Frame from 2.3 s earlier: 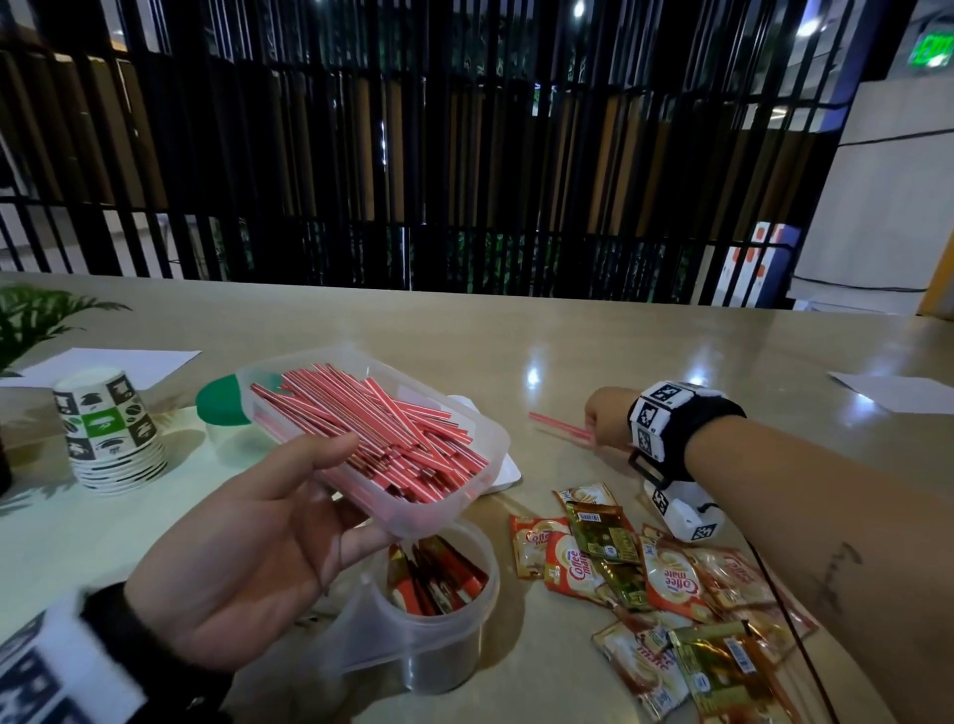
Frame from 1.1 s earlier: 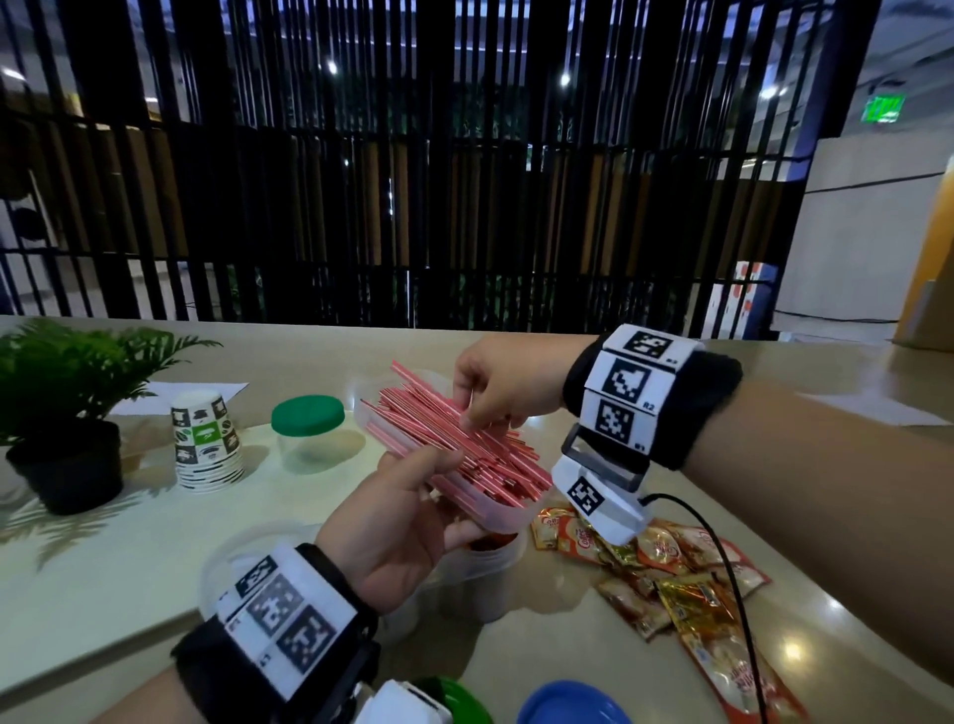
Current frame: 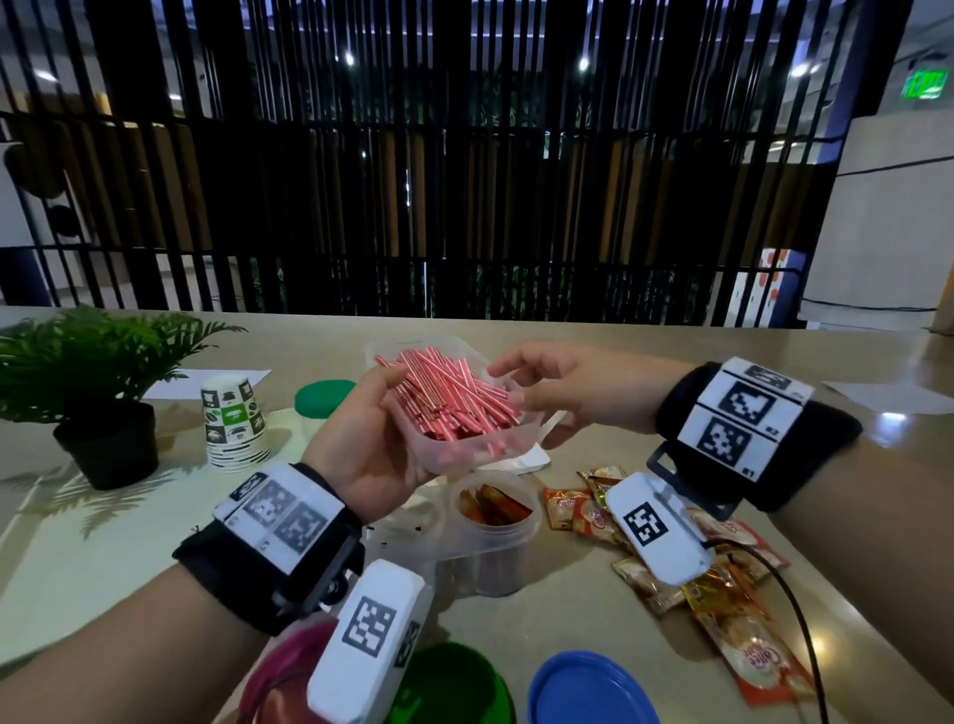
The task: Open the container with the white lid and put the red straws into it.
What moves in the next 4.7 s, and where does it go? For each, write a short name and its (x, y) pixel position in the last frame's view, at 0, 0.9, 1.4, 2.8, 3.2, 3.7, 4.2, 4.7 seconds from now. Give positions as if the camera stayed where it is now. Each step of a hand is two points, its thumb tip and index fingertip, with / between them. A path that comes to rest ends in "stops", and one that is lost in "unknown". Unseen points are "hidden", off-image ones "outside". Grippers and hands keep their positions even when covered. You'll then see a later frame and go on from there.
clear rectangular container: (452, 409) (396, 401) (401, 409) (470, 492) (472, 495) (480, 454) (487, 437) (474, 438)
white rectangular lid: (522, 460) (493, 434) (502, 424) (477, 439) (478, 444) (481, 416) (487, 418) (473, 423)
left hand: (416, 364)/(468, 390) (372, 351)/(418, 379) (376, 357)/(420, 388) (482, 378)/(514, 417) (466, 396)/(499, 426) (400, 354)/(477, 402) (402, 383)/(436, 394) (377, 372)/(422, 384)
right hand: (507, 399)/(487, 375) (529, 477)/(514, 478) (535, 429)/(526, 434) (470, 330)/(490, 372) (477, 353)/(505, 388) (510, 349)/(517, 391) (529, 354)/(525, 385) (522, 356)/(511, 379)

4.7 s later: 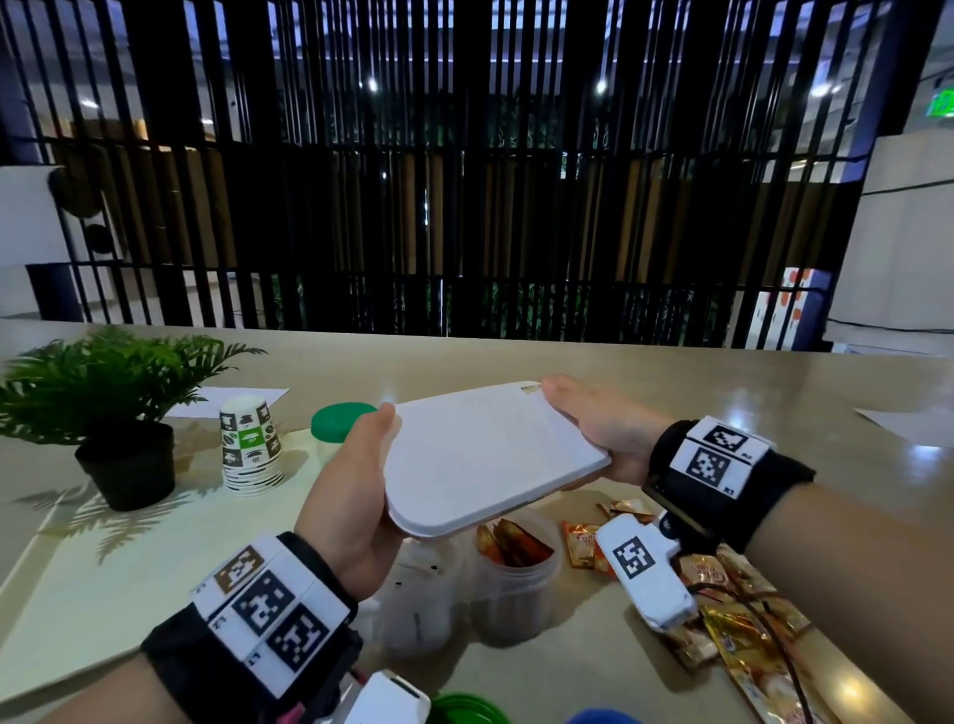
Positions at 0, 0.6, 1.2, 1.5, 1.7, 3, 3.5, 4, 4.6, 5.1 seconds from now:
clear rectangular container: (492, 472) (485, 482) (499, 493) (484, 460) (488, 462) (487, 435) (495, 443) (442, 410) (278, 422) (174, 514)
white rectangular lid: (490, 454) (483, 468) (499, 482) (483, 446) (486, 451) (487, 419) (495, 424) (442, 394) (277, 407) (175, 498)
left hand: (395, 404)/(440, 415) (432, 445)/(442, 441) (452, 484)/(470, 473) (445, 449)/(459, 448) (450, 451)/(474, 464) (483, 446)/(492, 439) (444, 434)/(466, 442) (374, 369)/(403, 379) (250, 381)/(272, 404) (188, 495)/(182, 497)
right hand: (543, 387)/(531, 409) (535, 390)/(529, 413) (513, 381)/(523, 418) (540, 370)/(541, 418) (540, 369)/(553, 419) (493, 422)/(485, 420) (554, 364)/(552, 392) (503, 416)/(496, 440) (441, 434)/(446, 453) (441, 417)/(444, 424)

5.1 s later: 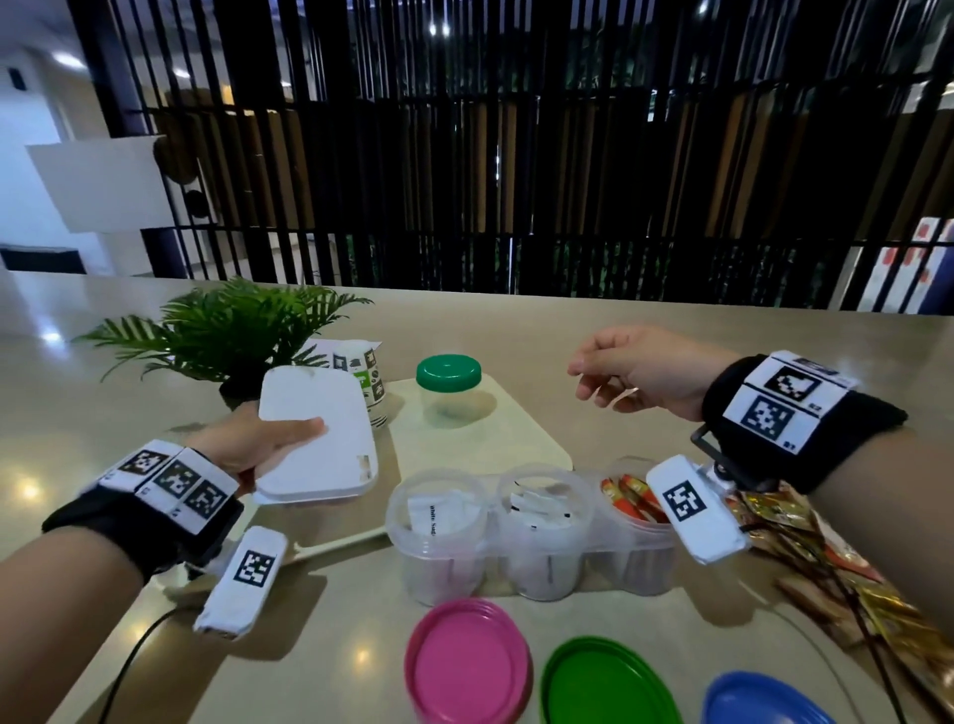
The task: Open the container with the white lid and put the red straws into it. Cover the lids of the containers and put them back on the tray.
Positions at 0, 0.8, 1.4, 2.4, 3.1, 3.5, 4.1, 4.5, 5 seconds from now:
clear rectangular container: (316, 446) (296, 483) (298, 488) hidden (292, 495) stops
white rectangular lid: (316, 431) (298, 468) (301, 474) hidden (292, 479) stops
clear three-cup container: (543, 531) (543, 531) (543, 531) (543, 531) (553, 548) (593, 563) stops
red and gold sachets: (632, 499) (632, 499) (632, 499) (632, 499) (632, 499) (676, 529) (689, 532) (691, 538) (708, 545)
left hand: (322, 431)/(317, 432) (295, 468)/(255, 437) (312, 456)/(288, 453) (486, 406)/(464, 364) (615, 574)/(564, 441) (626, 599)/(608, 473) (651, 609)/(633, 480) stops
right hand: (568, 366)/(572, 374) (575, 376)/(580, 381) (587, 376)/(593, 382) (666, 406)/(666, 410) (717, 558)/(712, 559) (728, 564)/(725, 542) (669, 597)/(711, 549) (672, 609)/(663, 551) (701, 622)/(660, 535)

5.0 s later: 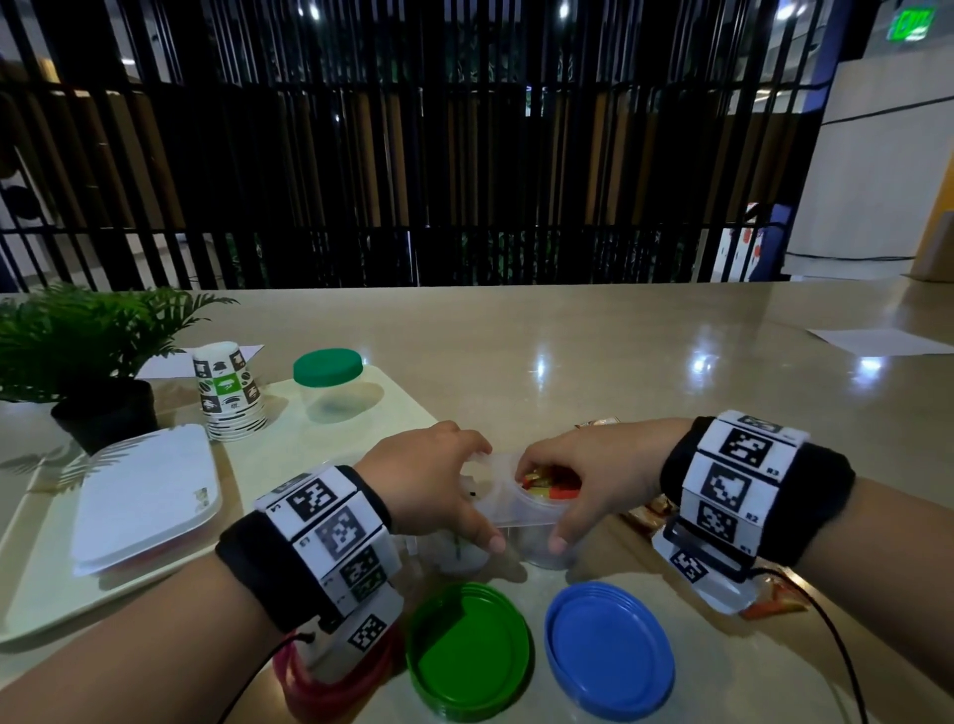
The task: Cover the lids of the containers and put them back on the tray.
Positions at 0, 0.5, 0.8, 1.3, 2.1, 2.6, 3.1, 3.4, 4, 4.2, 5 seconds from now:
left hand: (505, 545)/(493, 442) (507, 546)/(493, 444) (505, 546)/(491, 442) (508, 546)/(494, 442) (496, 523)/(473, 405) (444, 525)/(434, 440) (446, 518)/(436, 499) (446, 519)/(437, 503) (426, 442)/(443, 438) (429, 436)/(454, 446) (443, 452)/(440, 453)
right hand: (539, 548)/(514, 485) (543, 450)/(539, 453) (525, 466)/(539, 472) (531, 449)/(542, 450) (546, 463)/(553, 467) (432, 478)/(454, 474) (471, 475)/(464, 494) (476, 533)/(469, 523) (488, 525)/(463, 495) (483, 523)/(460, 493) (478, 524)/(460, 486)

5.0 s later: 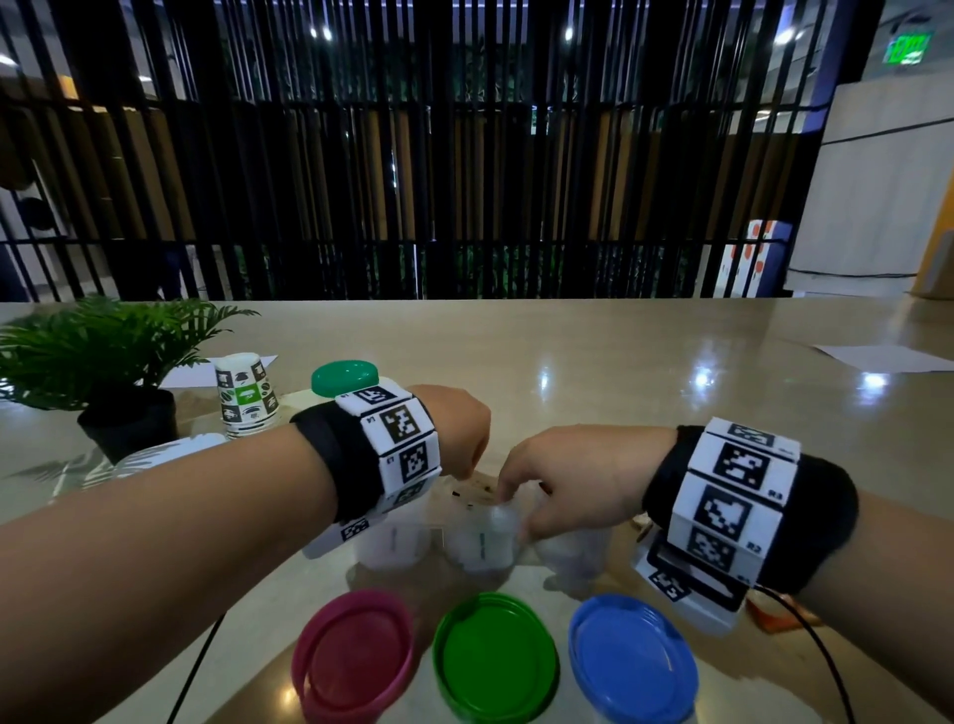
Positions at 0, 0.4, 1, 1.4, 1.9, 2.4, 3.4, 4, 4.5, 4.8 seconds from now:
clear three-cup container: (481, 519) (480, 520) (482, 522) (484, 523) (484, 523) (486, 523) (484, 525) (500, 523) (530, 526) (532, 526)
left hand: (467, 463)/(463, 464) (467, 464)/(481, 458) (443, 480)/(475, 462) (441, 492)/(480, 479) (443, 500)/(472, 503) (445, 496)/(472, 490) (443, 499)/(477, 500) (404, 529)/(402, 455) (434, 539)/(433, 459) (430, 552)/(419, 509)
right hand: (507, 533)/(486, 496) (499, 524)/(497, 486) (499, 525)/(487, 500) (507, 528)/(474, 490) (517, 530)/(493, 500) (514, 510)/(488, 488) (507, 510)/(490, 500) (421, 462)/(411, 469) (448, 492)/(439, 490) (453, 501)/(442, 511)

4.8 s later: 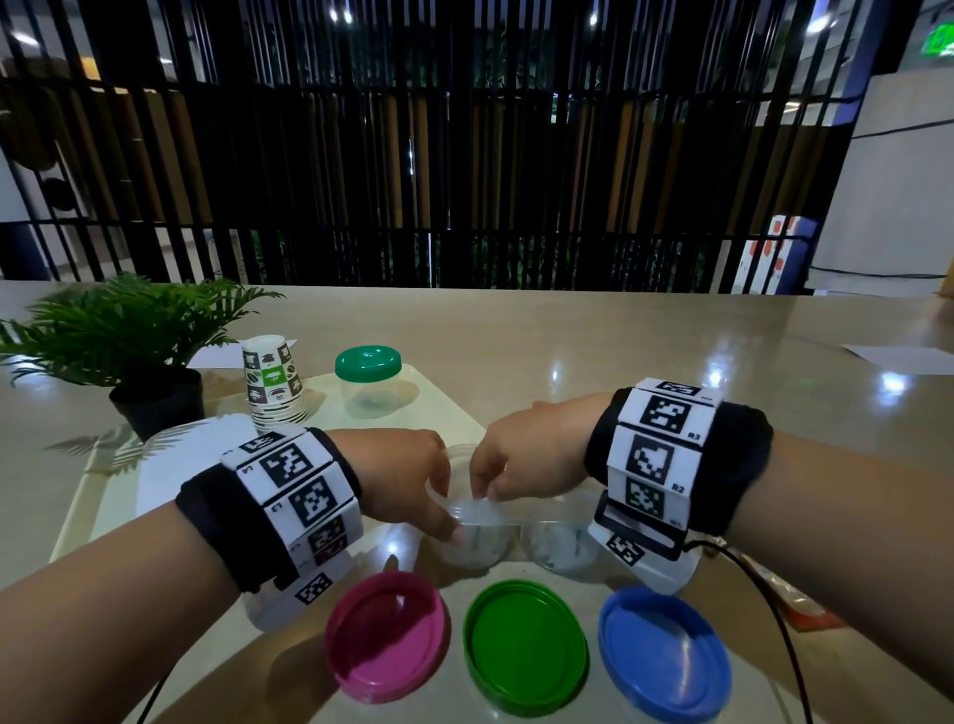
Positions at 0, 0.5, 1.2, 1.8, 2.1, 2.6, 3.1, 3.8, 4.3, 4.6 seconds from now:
pink round lid: (386, 636) (386, 636) (386, 636) (386, 636) (386, 636) (403, 634) (477, 423) (472, 477) stops
left hand: (458, 537)/(444, 495) (457, 520)/(447, 490) (463, 518)/(471, 460) (475, 522)/(487, 457) (460, 517)/(445, 460) outside/(439, 586) (525, 464)/(472, 388) (469, 524)/(496, 438) (513, 516)/(523, 431) (506, 517)/(516, 428)
right hand: (483, 488)/(470, 497) (490, 525)/(476, 502) (487, 523)/(477, 483) (508, 506)/(477, 451) (576, 525)/(533, 428) (583, 524)/(542, 437) stops

